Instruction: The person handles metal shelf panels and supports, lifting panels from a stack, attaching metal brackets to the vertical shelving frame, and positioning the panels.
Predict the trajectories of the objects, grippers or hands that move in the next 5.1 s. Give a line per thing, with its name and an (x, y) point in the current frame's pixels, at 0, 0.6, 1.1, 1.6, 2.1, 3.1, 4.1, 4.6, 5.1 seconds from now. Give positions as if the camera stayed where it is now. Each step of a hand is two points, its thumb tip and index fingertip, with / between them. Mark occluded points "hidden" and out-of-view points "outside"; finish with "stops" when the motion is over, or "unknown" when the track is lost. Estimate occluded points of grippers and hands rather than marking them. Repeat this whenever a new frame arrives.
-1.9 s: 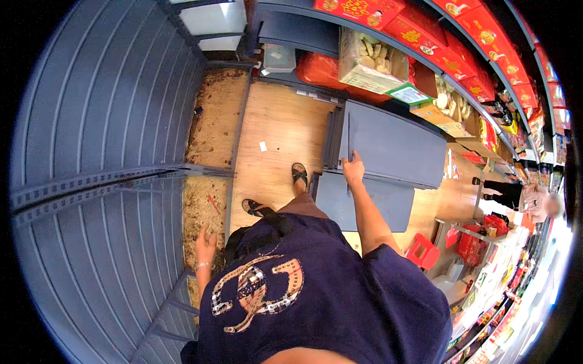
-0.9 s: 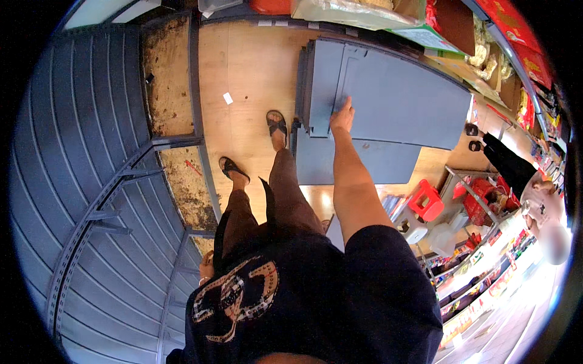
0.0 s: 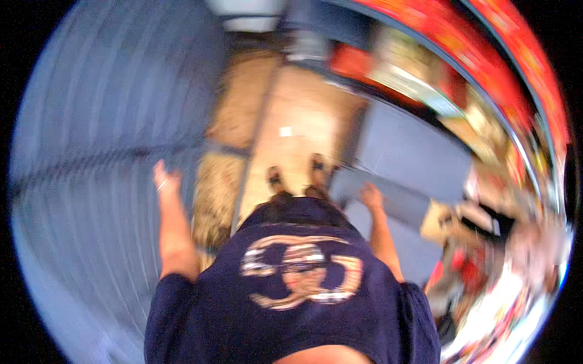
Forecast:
gray metal shelf bracket: (389, 137) (380, 164) (380, 164) (380, 164) (380, 164) (380, 164) hidden hidden hidden
gray metal shelf bracket: (154, 171) (151, 171) (148, 165) (145, 159) (150, 149) (147, 148) (137, 152) (131, 155) (107, 197)
left hand: (159, 162)/(166, 163) (137, 161)/(142, 162) (146, 162)/(148, 163) (140, 146)/(147, 145) (143, 145)/(144, 154) (137, 152)/(142, 157) (136, 153)/(141, 154) (141, 147)/(144, 150) (115, 173)/(122, 171)
right hand: (365, 191)/(366, 185) (332, 221)/(335, 216) (333, 202)/(335, 195) (322, 218)/(325, 211) (320, 225)/(323, 220) (319, 227)/(323, 220) (325, 239)/(327, 233) (342, 217)/(343, 212) (302, 164)/(303, 159)

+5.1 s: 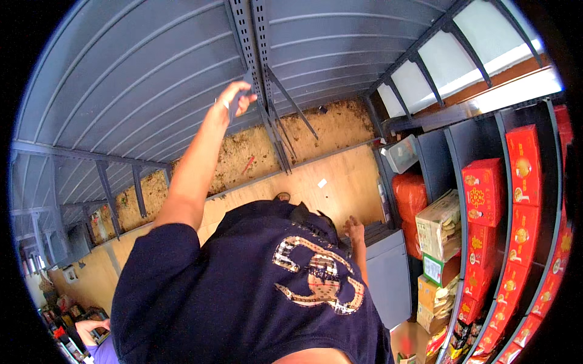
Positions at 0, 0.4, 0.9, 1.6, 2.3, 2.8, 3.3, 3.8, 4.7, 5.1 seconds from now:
gray metal shelf bracket: (239, 96) (242, 96) (259, 100) (240, 142) (228, 271) (227, 254) (187, 159) (213, 136) (352, 195) (386, 254)
gray metal shelf bracket: (292, 102) (292, 102) (292, 102) (291, 104) (292, 92) (295, 97) (242, 111) (219, 131) (354, 196) (387, 255)
left hand: (250, 86)/(251, 92) (252, 86)/(254, 89) (265, 102)/(257, 94) (250, 138)/(238, 128) (236, 269)/(220, 268) (228, 237)/(219, 232) (211, 174)/(204, 172) (221, 141)/(237, 131) (303, 179)/(299, 169) (233, 217)/(231, 214)
right hand: (348, 221)/(348, 218) (342, 176)/(341, 170) (333, 132)/(331, 131) (295, 118)/(303, 111) (301, 113)/(300, 115) (299, 121)/(301, 124) (266, 144)/(265, 143) (244, 149)/(244, 137) (342, 222)/(356, 216) (372, 263)/(378, 266)

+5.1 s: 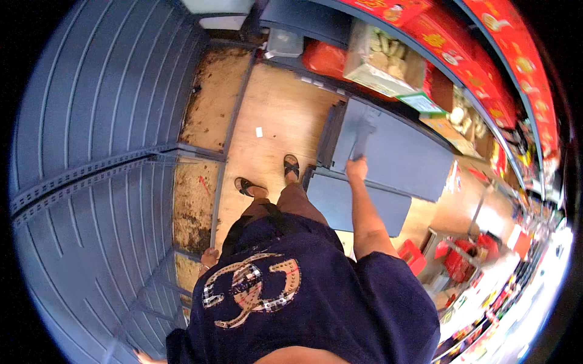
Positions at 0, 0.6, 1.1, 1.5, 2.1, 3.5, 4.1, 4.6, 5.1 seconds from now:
gray metal shelf bracket: (363, 139) (372, 146) hidden hidden hidden hidden hidden hidden hidden
gray metal shelf bracket: hidden hidden hidden hidden hidden (213, 305) (174, 318) (137, 249) (151, 206)
gray metal shelf bracket: hidden hidden hidden hidden hidden hidden hidden (150, 207) (163, 191)
left hand: (214, 248)/(214, 246) (181, 239)/(177, 236) unknown
right hand: (353, 162)/(364, 158) (365, 165)/(368, 160) (340, 152)/(342, 145) (323, 139)/(324, 136) (210, 115)/(206, 107) unknown

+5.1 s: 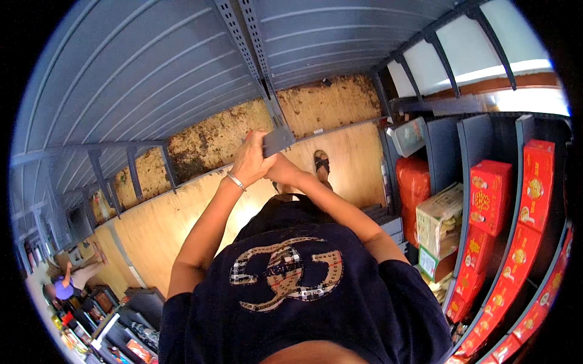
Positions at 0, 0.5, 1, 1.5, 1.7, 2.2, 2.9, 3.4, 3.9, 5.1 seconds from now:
gray metal shelf bracket: (273, 143) (214, 138) (237, 226) (219, 245) (223, 236) (214, 239) (213, 236) (219, 236) (198, 193) (283, 229)
gray metal shelf bracket: (281, 139) (241, 122) (241, 122) (241, 122) (241, 122) (244, 119) (242, 122) (223, 130) (196, 145) (296, 223)
left hand: (274, 155)/(268, 138) (212, 148)/(211, 131) (239, 227)/(237, 216) (221, 246)/(220, 237) (223, 240)/(218, 232) (212, 238)/(209, 238) (211, 234)/(208, 235) (216, 239)/(212, 235) (198, 195)/(196, 184) (287, 250)/(297, 255)
right hand: (255, 169)/(252, 152) (336, 189)/(335, 184) (323, 202)/(323, 197) (261, 172)/(265, 169) (244, 148)/(246, 144) (239, 126)/(236, 121) (236, 135)/(233, 126) (222, 134)/(220, 132) (196, 135)/(200, 133) (295, 205)/(295, 205)

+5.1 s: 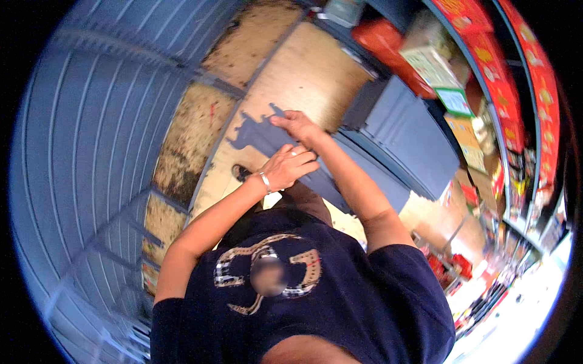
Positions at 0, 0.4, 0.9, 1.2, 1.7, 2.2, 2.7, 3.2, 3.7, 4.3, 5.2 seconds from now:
gray metal shelf bracket: (394, 116) (394, 116) (394, 116) (394, 116) (394, 116) (394, 116) (394, 116) (394, 116) (394, 116) (402, 125) (407, 129)
gray metal shelf bracket: (395, 116) (395, 116) (395, 116) (395, 116) (395, 116) (395, 116) (395, 116) (395, 116) (395, 116) (403, 126) (407, 129)
gray metal shelf bracket: (278, 150) (317, 145) (329, 132) (340, 133) (339, 131) (386, 124) (411, 124) (424, 128) (407, 127) stops
gray metal shelf bracket: (290, 136) (325, 149) (354, 139) (349, 131) (347, 130) (391, 125) (415, 125) (426, 127) (408, 127) stops
left hand: (300, 169)/(315, 166) (315, 145)/(325, 143) (335, 135)/(357, 137) (348, 140)/(371, 143) (339, 146)/(354, 144) (354, 137)/(373, 129) (256, 180)/(260, 174) (251, 180)/(254, 176) (256, 181)/(257, 177) (259, 181)/(259, 178) (253, 180)/(253, 177)
right hand: (273, 119)/(277, 122) (334, 152)/(329, 160) (365, 153)/(363, 155) (364, 153)/(358, 152) (352, 162)/(359, 152) (377, 155)/(383, 157) (405, 138)/(406, 144) (412, 144)/(418, 143) (390, 132)/(405, 134) (390, 137)/(402, 141) (391, 143)/(400, 146)

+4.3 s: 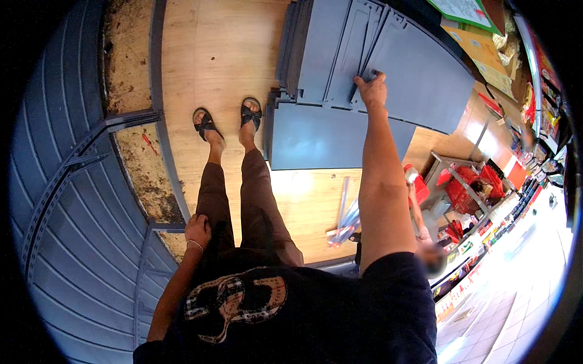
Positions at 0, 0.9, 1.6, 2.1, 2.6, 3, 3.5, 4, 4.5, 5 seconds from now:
gray metal shelf bracket: (348, 50) (348, 50) (345, 46) (365, 39) (369, 64) (369, 64) hidden hidden hidden hidden
left hand: (206, 224)/(205, 220) (202, 223)/(201, 220) (205, 221)/(203, 220) (204, 221)/(202, 220) (206, 216)/(204, 213) (187, 200)/(188, 194) (123, 230)/(120, 227) (140, 232)/(139, 226) (220, 242)/(221, 241) (214, 230)/(215, 225)
right hand: (356, 80)/(378, 78) (360, 91)/(377, 89) (323, 70)/(344, 72) (345, 74)/(366, 75) (372, 97)/(385, 92) (323, 136)/(325, 133) (283, 96)/(284, 91) unknown

